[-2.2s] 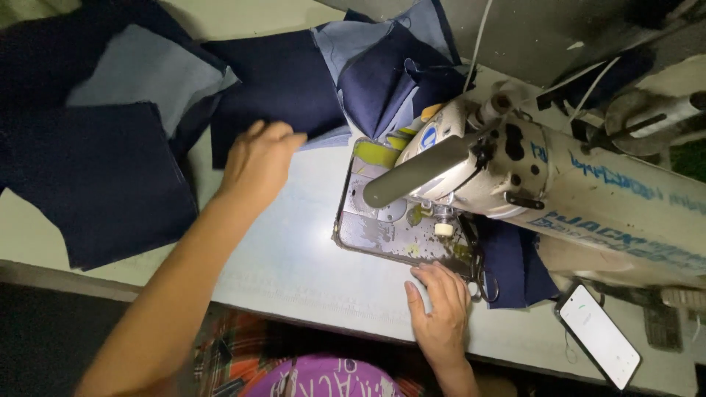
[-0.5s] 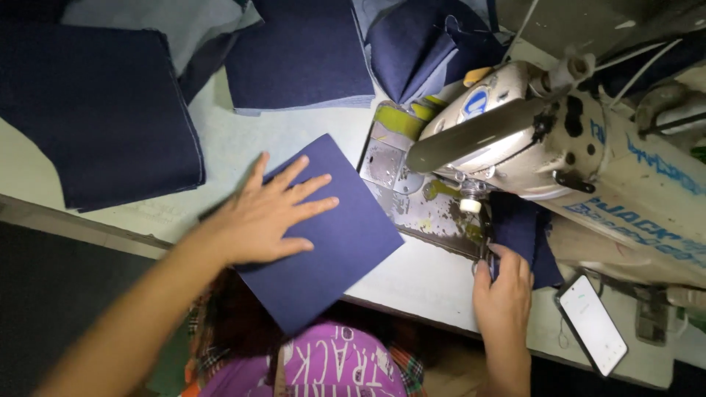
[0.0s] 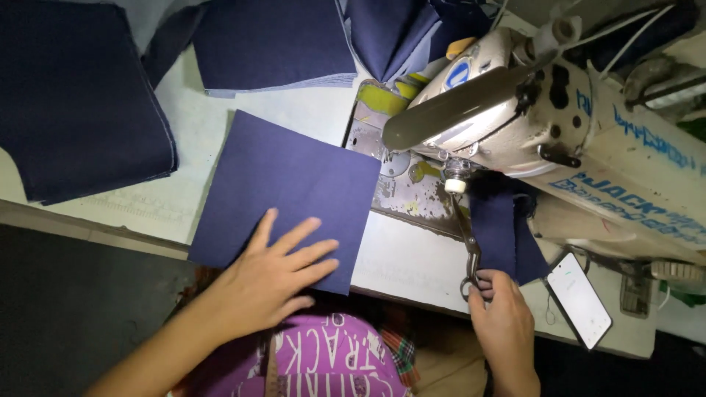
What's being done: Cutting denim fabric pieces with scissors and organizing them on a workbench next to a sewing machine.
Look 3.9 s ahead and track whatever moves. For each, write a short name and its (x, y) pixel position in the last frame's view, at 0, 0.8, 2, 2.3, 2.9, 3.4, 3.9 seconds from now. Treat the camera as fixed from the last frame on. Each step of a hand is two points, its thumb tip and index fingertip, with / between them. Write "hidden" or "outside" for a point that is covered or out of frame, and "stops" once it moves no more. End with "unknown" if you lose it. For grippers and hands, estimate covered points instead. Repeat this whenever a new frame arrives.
navy denim square: (289, 201) (286, 201) (325, 233) (318, 237) (317, 242) stops
navy denim rectangle: (83, 105) (83, 105) (83, 105) (83, 105) (83, 105) (65, 93) (65, 93)
left hand: (311, 305)/(338, 265) (337, 270)/(351, 244) (294, 209)/(286, 204) (234, 202)/(221, 206) (138, 164)/(134, 148) (165, 129)/(128, 134) (151, 132)/(132, 131)
right hand: (473, 292)/(479, 278) (486, 285)/(487, 271) (352, 240)/(361, 206) (349, 240)/(354, 204) stops

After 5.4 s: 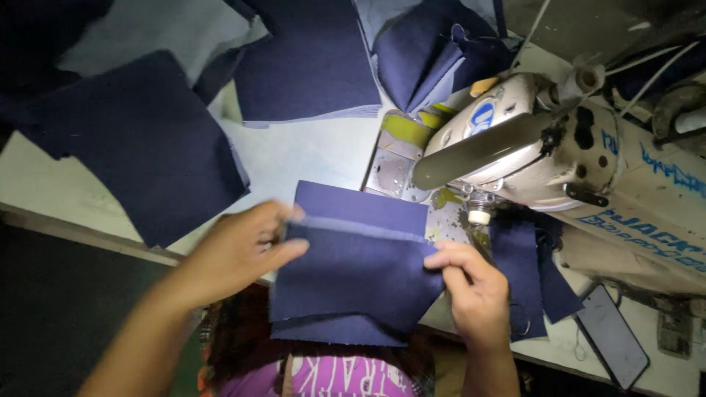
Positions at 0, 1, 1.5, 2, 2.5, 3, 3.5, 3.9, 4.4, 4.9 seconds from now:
metal scissors: (493, 270) (493, 270) (497, 272) (500, 306) (499, 334) (390, 349) (383, 349) (379, 338) (375, 326) (375, 302)
navy denim square: (355, 210) (344, 307) (385, 254) (396, 244) (392, 244) (393, 241) (391, 240) (391, 249) (391, 255) (394, 260)
navy denim rectangle: (353, 276) (350, 238) (323, 233) (326, 244) (322, 241) (321, 236) (318, 237) (318, 246) (319, 252) (324, 257)
left hand: (303, 246)/(302, 224) (316, 206)/(320, 211) (334, 231)/(333, 187) (283, 194)/(281, 171) (339, 343)/(359, 305) (321, 306)/(358, 290) (322, 307)/(356, 290) (324, 320)/(356, 300) (331, 348)/(353, 311) (341, 247)/(333, 201)
right hand: (447, 259)/(429, 261) (406, 217)/(433, 212) (509, 290)/(511, 280) (500, 345)/(512, 324) (483, 369)/(497, 375) (388, 389)/(378, 381) (375, 394)/outside (377, 380)/(384, 396) (372, 359)/(374, 376) (377, 326)/(372, 349)

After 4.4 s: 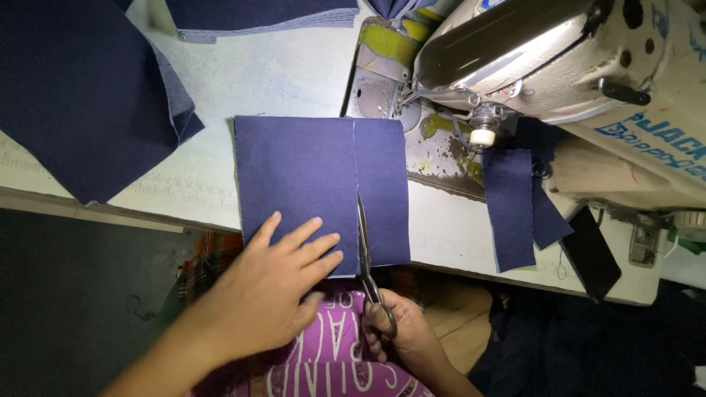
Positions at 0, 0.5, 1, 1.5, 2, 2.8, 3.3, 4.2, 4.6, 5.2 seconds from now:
metal scissors: (367, 270) (366, 246) (368, 241) (369, 240) (373, 222) (503, 198) (475, 193) (522, 163) stops
navy denim square: (381, 193) (383, 198) (388, 208) (316, 230) (313, 212) (282, 167) (288, 164) hidden hidden hidden
navy denim rectangle: (298, 195) (303, 202) (308, 212) (310, 227) (308, 211) (279, 166) (286, 163) outside stops
navy denim strip: hidden hidden hidden (400, 212) (400, 212) (400, 212) (400, 212) (428, 193) (452, 175) (463, 170)
left hand: (323, 298)/(343, 257) (323, 189)/(309, 134) (325, 201)/(318, 148) (325, 219)/(322, 167) (310, 201)/(271, 133) (262, 141)/(213, 70) (247, 154)/(245, 110) (290, 24)/outside (304, 14)/outside outside/(269, 10)
right hand: (366, 304)/(369, 319) (370, 270)/(365, 294) (371, 267)/(360, 288) (373, 267)/(366, 285) (387, 243)/(371, 265) (491, 231)/(496, 233) (463, 226)/(459, 216) (429, 197)/(438, 170) (463, 149)/(476, 133) (481, 135)/(493, 124)

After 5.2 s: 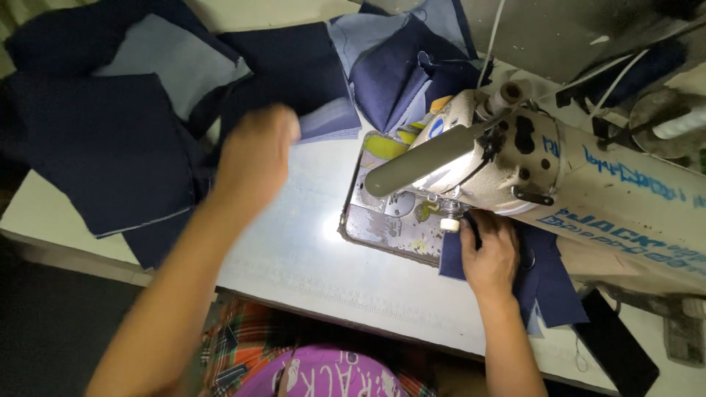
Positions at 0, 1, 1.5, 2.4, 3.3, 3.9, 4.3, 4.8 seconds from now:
navy denim rectangle: (108, 152) (108, 152) (108, 152) (108, 146) (93, 150) (311, 249) (326, 247) (329, 243)
navy denim square: (281, 77) (317, 268) (304, 276) (306, 271) (311, 317) stops
left hand: (292, 129)/(287, 135) (265, 272)/(284, 258) (176, 223)/(167, 198) (166, 202)/(166, 198) (143, 207)/(144, 197) (277, 222)/(258, 194) (277, 245)/(265, 211) (276, 236)/(261, 213)
right hand: (462, 218)/(471, 209) (358, 275)/(363, 239) (353, 279)/(357, 245) (351, 275)/(356, 243) (357, 284)/(353, 266) (356, 283)/(361, 253) (395, 254)/(418, 225) (389, 246)/(422, 218)

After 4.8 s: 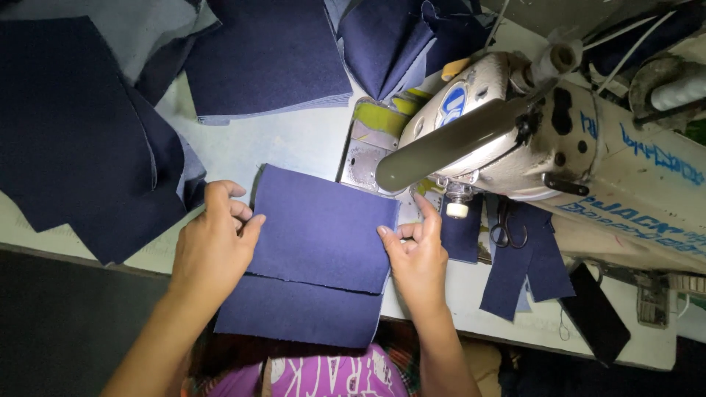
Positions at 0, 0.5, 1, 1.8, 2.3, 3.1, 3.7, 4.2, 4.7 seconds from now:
metal scissors: (506, 221) (506, 221) (506, 221) (507, 222) (464, 338) (368, 344) (366, 344) (361, 327) (360, 330)
navy denim rectangle: (320, 229) (320, 229) (285, 246) (283, 240) (278, 239) (285, 240) (291, 240) (294, 248) (296, 254)
navy denim square: (303, 309) (318, 306) (362, 243) (364, 240) (358, 237) (363, 239) (368, 239) (372, 245) (371, 254)
left hand: (259, 223)/(241, 198) (324, 253)/(348, 244) (307, 252)/(317, 224) (329, 252)/(331, 207) (292, 311)/(326, 301) (310, 318)/(335, 301) (309, 318)/(339, 305) (307, 329)/(340, 312) (321, 248)/(312, 201)
right hand: (386, 231)/(421, 200) (423, 240)/(445, 218) (517, 291)/(516, 273) (512, 234)/(520, 228) (451, 386)/(451, 381) (363, 388)/(370, 391) (358, 387)/(363, 396) (356, 354)/(358, 361) (355, 368)/(364, 384)

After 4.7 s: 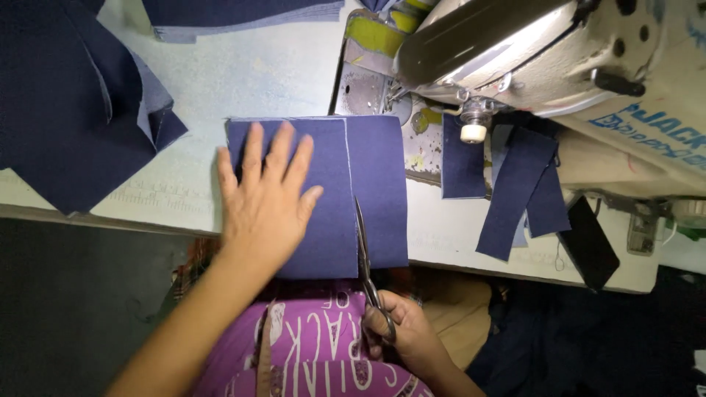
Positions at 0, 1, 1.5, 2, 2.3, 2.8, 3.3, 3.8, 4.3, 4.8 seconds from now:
metal scissors: (366, 273) (364, 255) (368, 239) (372, 217) (386, 218) (475, 181) (485, 165) (494, 161) (487, 160) (495, 170)
navy denim rectangle: (292, 198) (297, 221) (301, 229) (310, 215) (316, 220) outside outside stops
navy denim square: (377, 193) (381, 202) (384, 209) (315, 214) (320, 221) outside hidden hidden hidden hidden
navy denim strip: hidden hidden (407, 197) (407, 197) (407, 197) (498, 184) (503, 167) stops
navy denim square: (243, 11) (243, 11) (243, 11) (243, 11) (243, 11) (243, 11) (243, 11) outside outside (289, 161)
left hand: (321, 189)/(307, 135) (323, 215)/(320, 160) (326, 225)/(323, 171) (296, 201)/(252, 159) (297, 207)/(272, 183) outside (285, 26)/outside (276, 7)/outside outside (295, 240)/(295, 231)
right hand: (364, 311)/(373, 325) (363, 286)/(366, 303) (372, 262)/(367, 285) (377, 240)/(370, 260) (382, 242)/(389, 252) (481, 181)/(475, 197) (485, 167)/(482, 177) (485, 165)/(483, 175) (484, 165)/(482, 179) (475, 171)/(491, 188)

